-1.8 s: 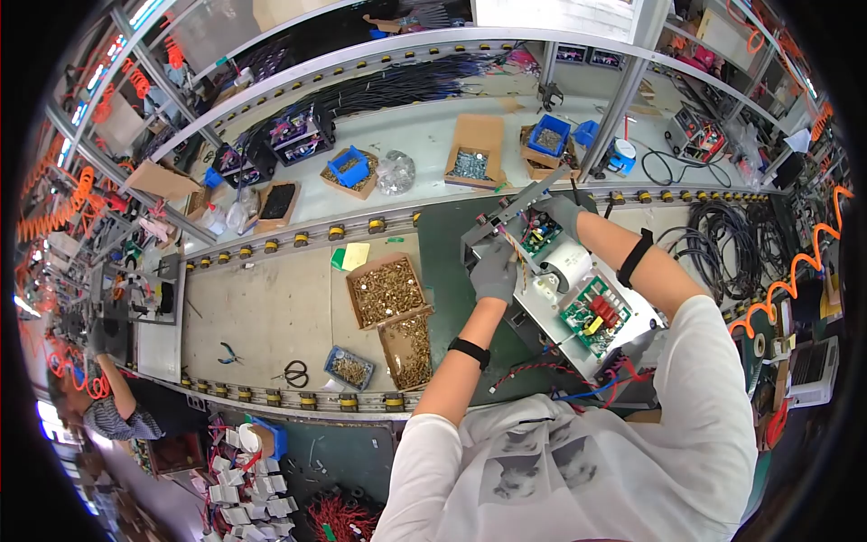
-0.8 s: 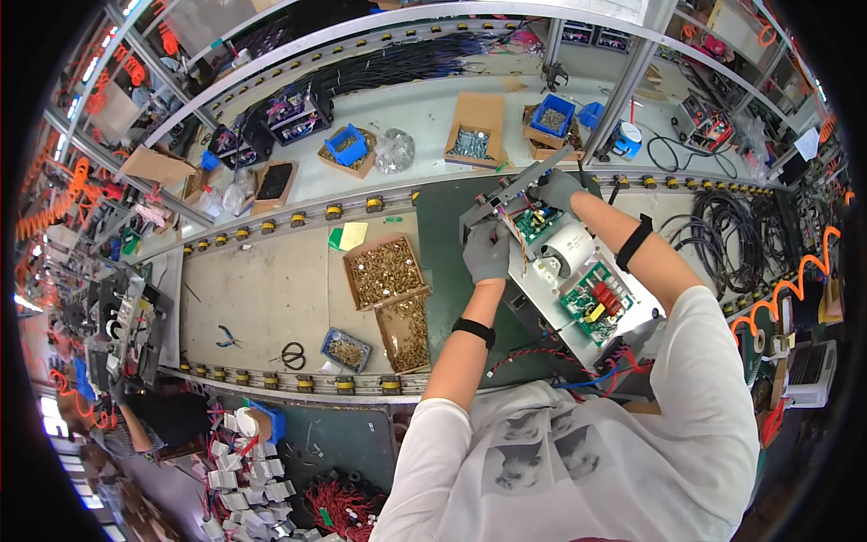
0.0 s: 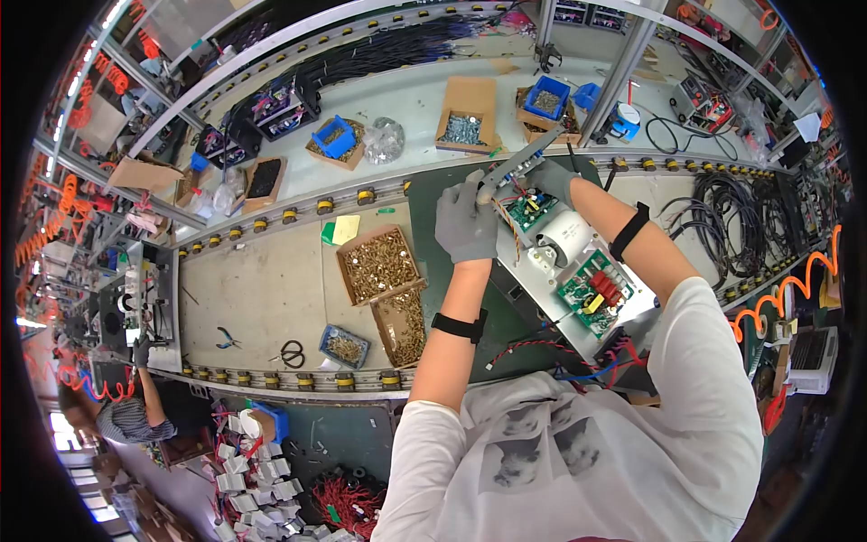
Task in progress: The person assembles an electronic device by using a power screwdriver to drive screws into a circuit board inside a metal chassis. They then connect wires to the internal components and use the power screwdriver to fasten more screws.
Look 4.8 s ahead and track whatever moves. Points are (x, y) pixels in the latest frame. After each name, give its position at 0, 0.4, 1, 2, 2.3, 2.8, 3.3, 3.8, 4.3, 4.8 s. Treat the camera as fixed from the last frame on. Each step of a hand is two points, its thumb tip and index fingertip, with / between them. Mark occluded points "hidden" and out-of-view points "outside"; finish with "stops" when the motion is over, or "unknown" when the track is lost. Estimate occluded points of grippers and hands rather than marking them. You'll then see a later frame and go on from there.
left hand: (489, 187)/(479, 173) (490, 191)/(482, 178) (494, 197)/(483, 184) (496, 200)/(483, 186) (485, 213)/(476, 195) (527, 203)/(522, 191) (529, 191)/(519, 200) (511, 197)/(499, 181) (492, 196)/(491, 180) (491, 201)/(490, 181)
right hand: (516, 183)/(517, 175) (515, 187)/(519, 174) (516, 183)/(531, 174) (518, 185)/(536, 174) (528, 189)/(527, 181) (532, 196)/(535, 187) (528, 195)/(529, 189) (531, 181)/(532, 175) stops

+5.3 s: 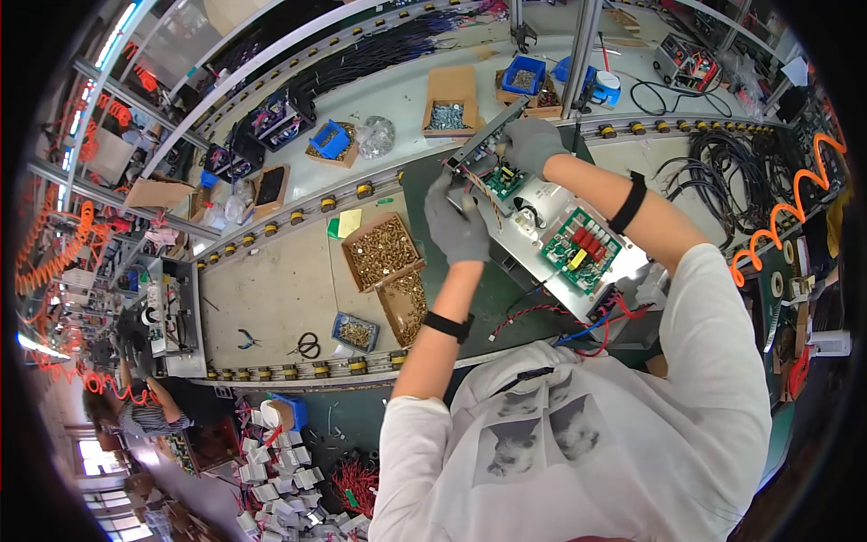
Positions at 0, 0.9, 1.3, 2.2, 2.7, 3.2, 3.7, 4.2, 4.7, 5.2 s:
flat gray ribbon cable: hidden (470, 182) (465, 191) (474, 209) (474, 209) (474, 209) (474, 209) (480, 190) stops
twisted orange, yellow and black wire: (485, 194) (497, 169) (494, 185) (493, 198) (493, 198) (493, 198) hidden hidden hidden hidden
black cable with white connector: hidden hidden hidden hidden hidden (439, 245) (459, 232) (480, 223) hidden hidden
left hand: (466, 196)/(450, 177) (481, 221)/(491, 200) (470, 229)/(473, 220) (515, 232)/(514, 217) (499, 237)/(494, 219) (423, 249)/(436, 256) (454, 239)/(459, 233) (476, 218)/(482, 212) (482, 214)/(490, 210) (487, 215)/(492, 210)
right hand: (503, 151)/(508, 143) (537, 165)/(537, 162) (528, 192)/(529, 185) (632, 269)/(640, 248) (629, 271)/(637, 257) (552, 279)/(557, 260) (464, 216)/(484, 214) (476, 197)/(488, 197) (474, 199)/(487, 206) (477, 202)/(490, 211)

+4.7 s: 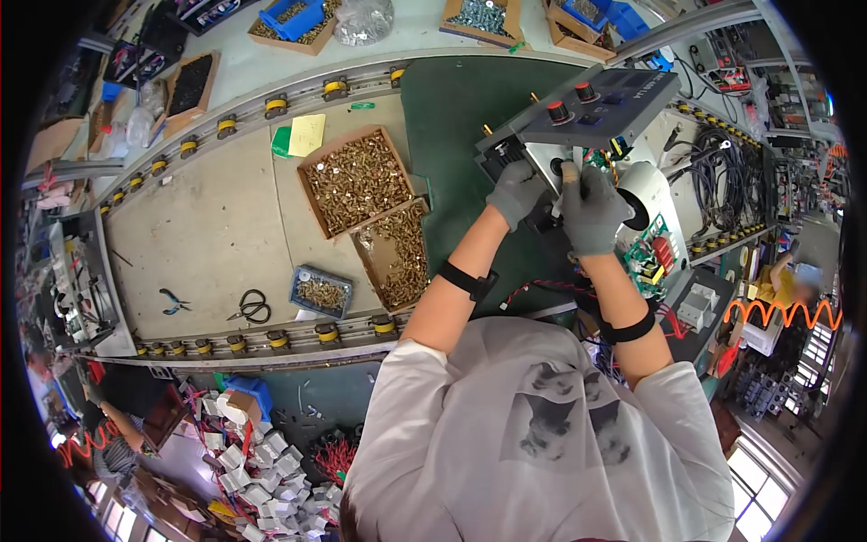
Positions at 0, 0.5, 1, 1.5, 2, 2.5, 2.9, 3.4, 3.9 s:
flat gray ribbon cable: (577, 160) (576, 160) (577, 168) (577, 166) (577, 165) (583, 158) (593, 174) (585, 160) (557, 173)
left hand: (550, 176)/(559, 174) (550, 177)/(555, 170) (545, 192)/(555, 185) (543, 177)/(550, 170) (544, 192)/(546, 181) (538, 194)/(541, 182) (526, 170)/(526, 159) (541, 174)/(541, 164) (529, 175)/(528, 156)
right hand: (569, 169)/(577, 180) (567, 171)/(577, 187) (569, 171)/(576, 186) (569, 172)/(577, 188) (572, 173)/(579, 185) (588, 172)/(590, 179) (568, 171)/(576, 154) (569, 164)/(576, 141) (561, 164)/(568, 160)

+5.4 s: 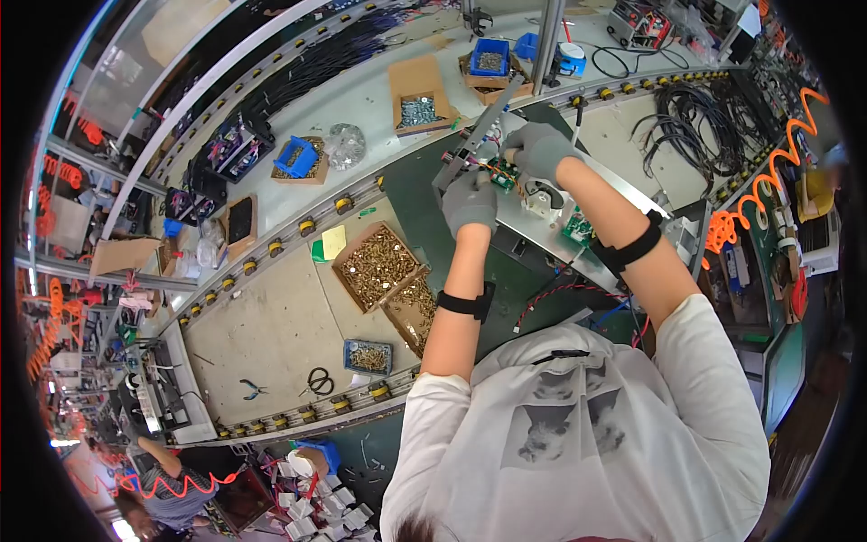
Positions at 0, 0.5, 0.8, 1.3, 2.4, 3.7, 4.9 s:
flat gray ribbon cable: hidden (447, 195) (469, 177) (477, 181) hidden hidden hidden
left hand: (481, 174)/(475, 175) (490, 184)/(476, 174) (488, 189)/(476, 177) (485, 190)/(475, 180) (481, 183)/(463, 182) (458, 170)/(445, 166) (463, 170)/(448, 166)
right hand: (515, 154)/(514, 151) (489, 151)/(500, 154) (487, 151)/(501, 155) (485, 154)/(501, 158) (487, 155)/(497, 153) (493, 150)/(498, 149) (489, 148)/(498, 149)

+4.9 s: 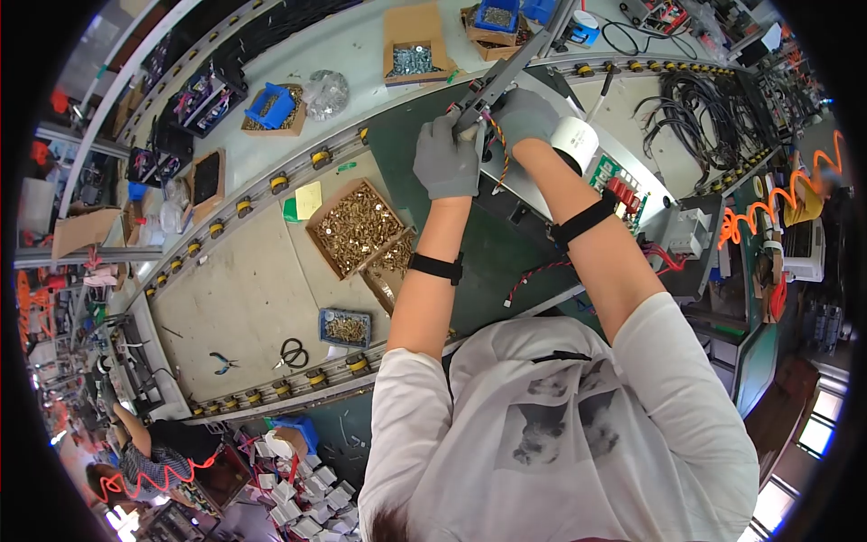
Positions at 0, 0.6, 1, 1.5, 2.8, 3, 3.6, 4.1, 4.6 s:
twisted orange, yellow and black wire: (503, 146) (503, 146) (503, 146) (503, 146) (503, 146) (503, 146) (503, 146) (505, 141) (541, 165)
left hand: (473, 126)/(456, 120) (473, 125)/(454, 120) (472, 124)/(451, 119) (473, 128)/(454, 121) (473, 126)/(453, 123) (473, 128)/(454, 123) (468, 132)/(452, 121) (529, 208)/(527, 194) (522, 171)/(529, 154)
right hand: (501, 105)/(510, 107) (500, 109)/(506, 111) (496, 110)/(510, 107) (497, 110)/(505, 111) (500, 112)/(509, 101) (496, 104)/(508, 104) (500, 110)/(511, 109) (515, 154)/(512, 155) (557, 178)/(551, 156)

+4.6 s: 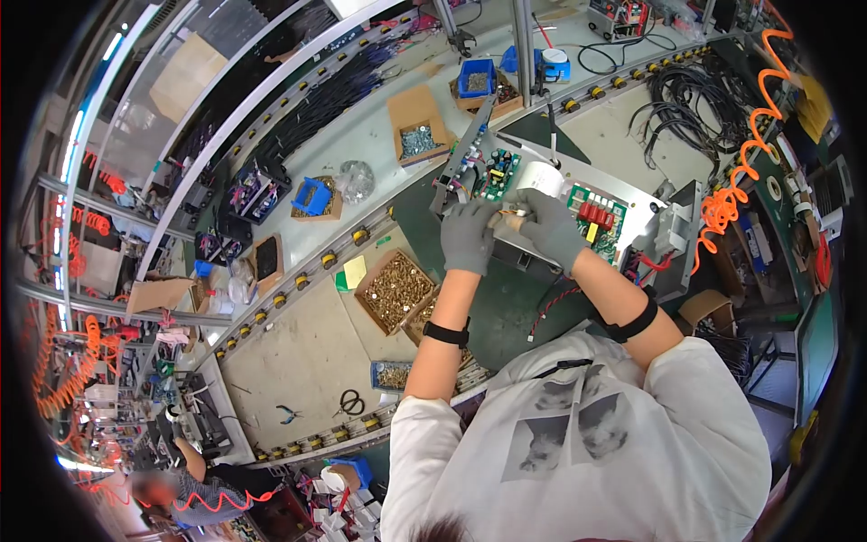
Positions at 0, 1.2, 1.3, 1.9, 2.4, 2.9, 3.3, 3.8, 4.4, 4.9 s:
flat gray ribbon cable: (462, 196) (462, 196) (462, 196) (462, 196) (462, 196) (462, 196) (462, 196) (462, 196) (469, 219) (476, 217)
left hand: (493, 219)/(497, 204) (450, 201)/(424, 179) (448, 202)/(427, 177) (444, 204)/(430, 177) (443, 208)/(430, 176) (442, 210)/(430, 177) (444, 208)/(430, 176) (443, 208)/(431, 178) (485, 242)/(479, 239) (493, 244)/(484, 237)
right hand: (517, 218)/(512, 202) (471, 175)/(481, 174) (471, 173)/(480, 173) (473, 171)/(482, 178) (468, 174)/(469, 183) (473, 170)/(475, 181) (468, 172)/(470, 177) (467, 177)/(468, 183) (489, 191)/(491, 181) (498, 229)/(496, 233)

